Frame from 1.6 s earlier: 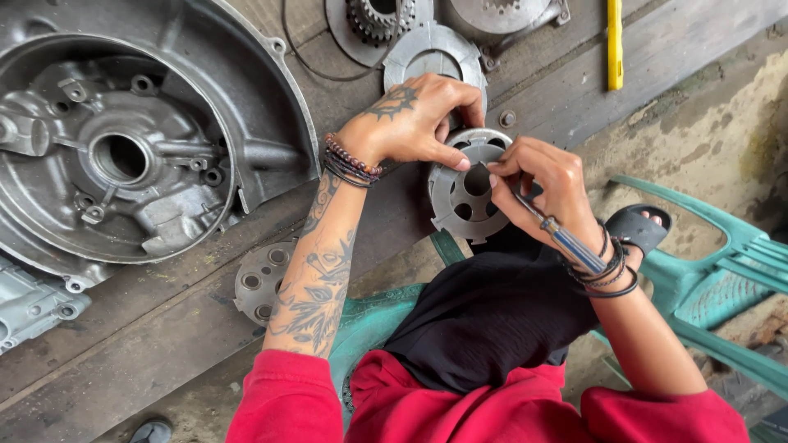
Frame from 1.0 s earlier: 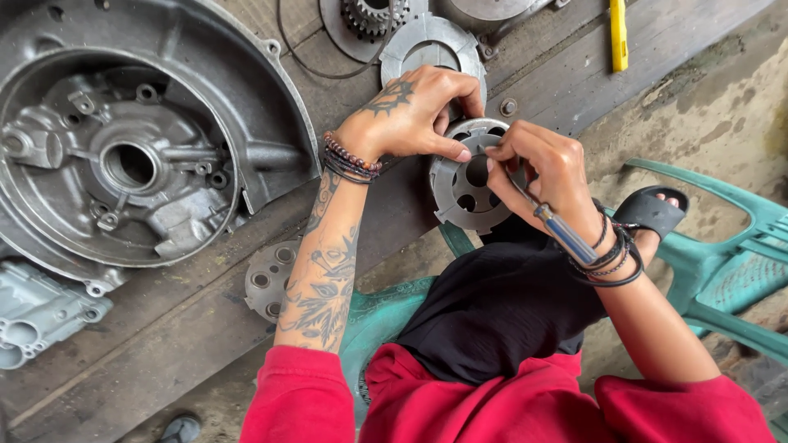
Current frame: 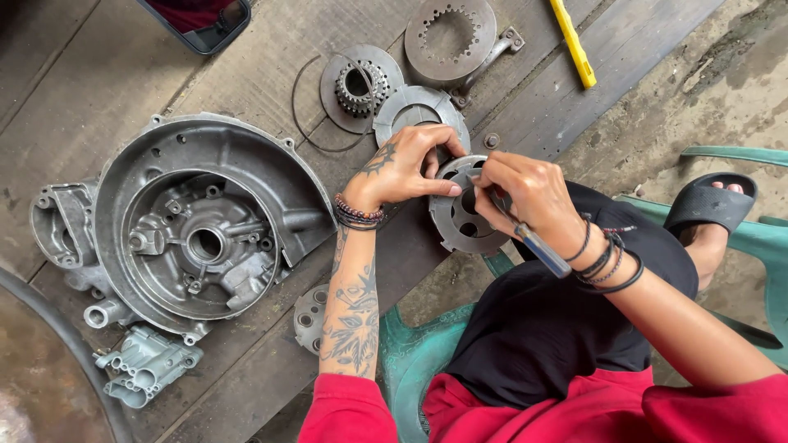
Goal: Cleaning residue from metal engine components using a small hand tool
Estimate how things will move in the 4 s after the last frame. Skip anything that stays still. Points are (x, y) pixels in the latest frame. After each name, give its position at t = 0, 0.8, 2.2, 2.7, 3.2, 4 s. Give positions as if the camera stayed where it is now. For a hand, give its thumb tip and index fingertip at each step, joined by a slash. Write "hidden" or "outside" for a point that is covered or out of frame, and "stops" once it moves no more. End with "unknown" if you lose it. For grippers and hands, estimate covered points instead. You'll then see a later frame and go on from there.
small blue-handled screwdriver: (523, 230) (521, 232) (528, 225) (530, 214) (531, 219) (533, 220)

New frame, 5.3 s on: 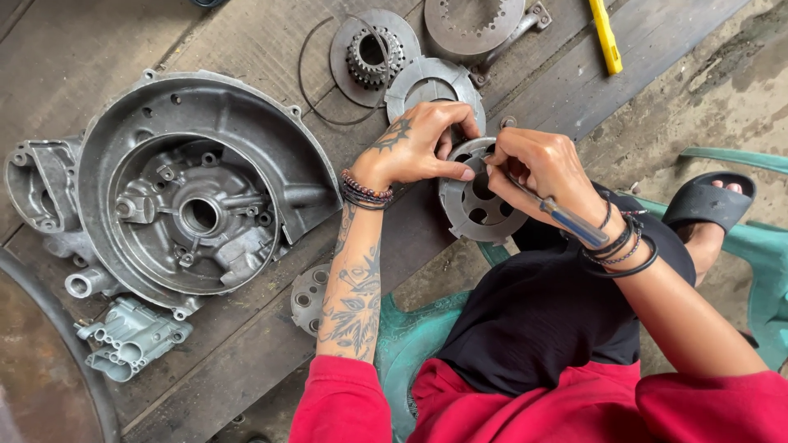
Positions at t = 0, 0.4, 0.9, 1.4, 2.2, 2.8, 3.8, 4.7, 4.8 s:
small blue-handled screwdriver: (548, 206) (549, 200) (644, 206) (619, 196) (574, 183) (575, 185) (570, 191) stops
right hand: (494, 162)/(498, 168) (492, 161)/(497, 166) (549, 159)/(558, 149) (539, 167)/(530, 167) (501, 170)/(505, 165) (498, 169)/(508, 173) stops

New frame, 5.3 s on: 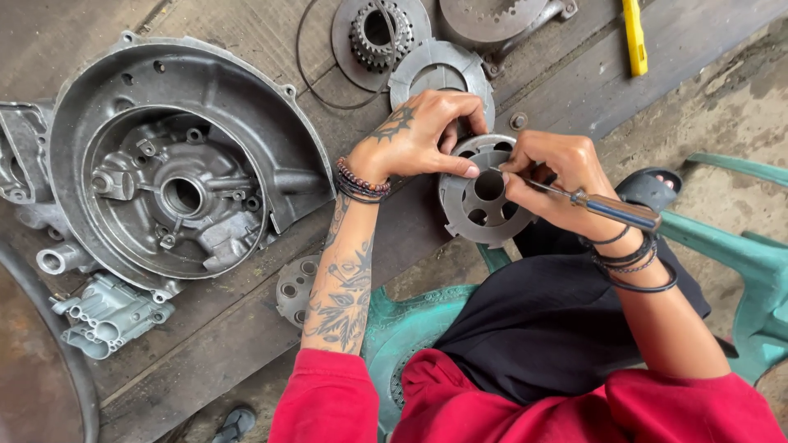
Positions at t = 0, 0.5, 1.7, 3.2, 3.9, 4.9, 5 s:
small blue-handled screwdriver: (577, 198) (577, 194) hidden (610, 211) (592, 217) (665, 179) (673, 175)
thin tabbed metal clutch ring: (486, 197) (487, 195) (488, 194) (488, 195) (489, 194) (520, 185) (503, 195)
left hand: (481, 177)/(477, 138) (482, 177)/(478, 138) (474, 174)/(474, 138) (475, 176)/(471, 141) (476, 178)/(474, 139) (514, 163)/(510, 119) (506, 179)/(502, 131)
right hand: (500, 167)/(514, 171) (501, 171)/(511, 173) (577, 204)/(556, 198) (563, 192)/(554, 196) (569, 189)/(559, 192) unknown

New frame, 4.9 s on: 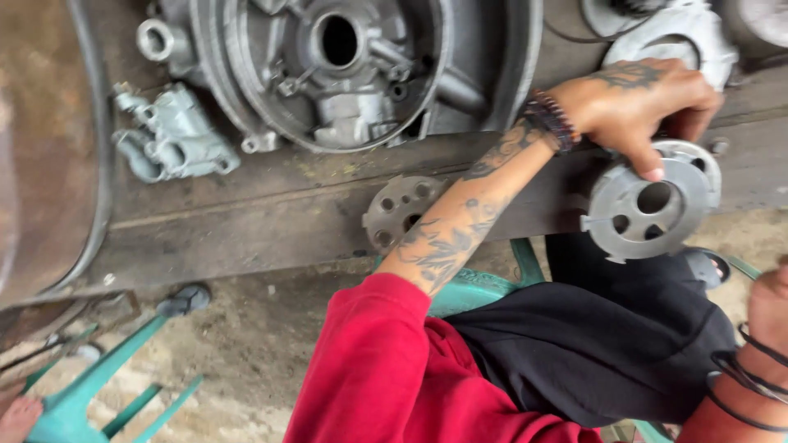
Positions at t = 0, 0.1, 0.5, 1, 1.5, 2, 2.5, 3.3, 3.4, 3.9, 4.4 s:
small blue-handled screwdriver: outside outside (718, 262) (723, 258) (712, 258) (710, 253) (687, 250) (660, 251) (654, 263) (636, 265) (727, 295)
thin tabbed metal clutch ring: (645, 208) (627, 210) (620, 207) (622, 208) (622, 206) (619, 208) stops
left hand: (652, 183)/(681, 137) (644, 195)/(665, 145) (625, 184)/(650, 143) (621, 183)/(645, 144) (618, 184)/(638, 144) (623, 183)/(640, 146) (625, 183)/(640, 143) (624, 182)/(639, 142) (625, 181)/(642, 140) (623, 182)/(636, 143) (619, 182)/(634, 144)

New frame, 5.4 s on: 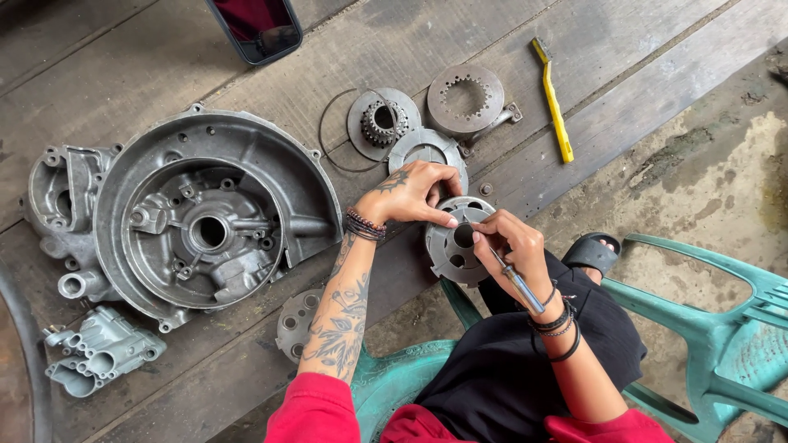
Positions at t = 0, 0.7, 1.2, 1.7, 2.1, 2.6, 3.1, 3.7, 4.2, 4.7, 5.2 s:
right hand: (477, 228)/(475, 232) (474, 223)/(484, 242) (476, 225)/(486, 248) (475, 227)/(487, 248) (475, 223)/(485, 246) (478, 224)/(485, 247) (480, 214)/(485, 234) (479, 216)/(485, 237) stops

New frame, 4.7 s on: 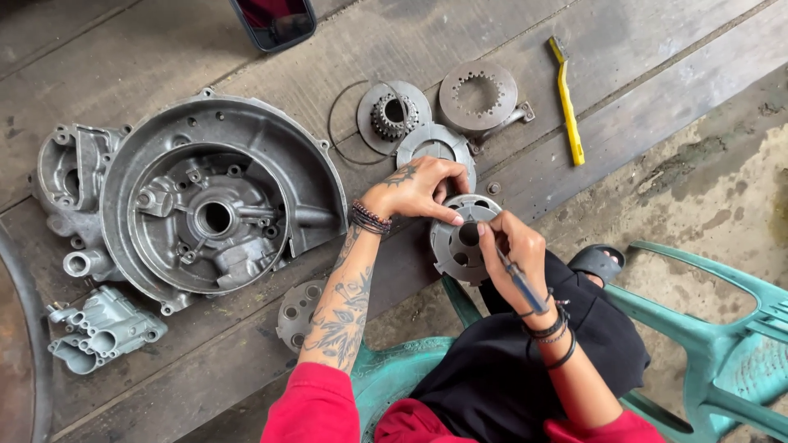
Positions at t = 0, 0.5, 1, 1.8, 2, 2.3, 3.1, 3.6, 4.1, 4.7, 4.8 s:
small blue-handled screwdriver: (512, 268) (517, 265) (518, 270) (516, 269) (514, 260) (512, 262) (512, 257) (693, 384) outside (722, 390) (680, 360)
thin tabbed metal clutch ring: (469, 244) (468, 243) (470, 244) (469, 245) (467, 244) (467, 245) (467, 244) (458, 228) (471, 195) (588, 358) (626, 364)
left hand: (463, 227)/(463, 197) (462, 226)/(462, 197) (464, 227)/(465, 198) (462, 227)/(462, 198) (461, 227)/(461, 197) (460, 227)/(460, 198) (461, 227)/(460, 198) (453, 204)/(451, 190) (464, 181)/(459, 159) (594, 337)/(588, 311) (638, 344)/(624, 312)
right hand: (484, 220)/(490, 242) (487, 219)/(492, 242) (486, 223)/(493, 248) (486, 222)/(490, 244) (483, 217)/(490, 235) (481, 219)/(488, 236) (485, 213)/(489, 232) (674, 320)/(658, 334) outside (722, 363)/(750, 350) (690, 348)/(712, 335)

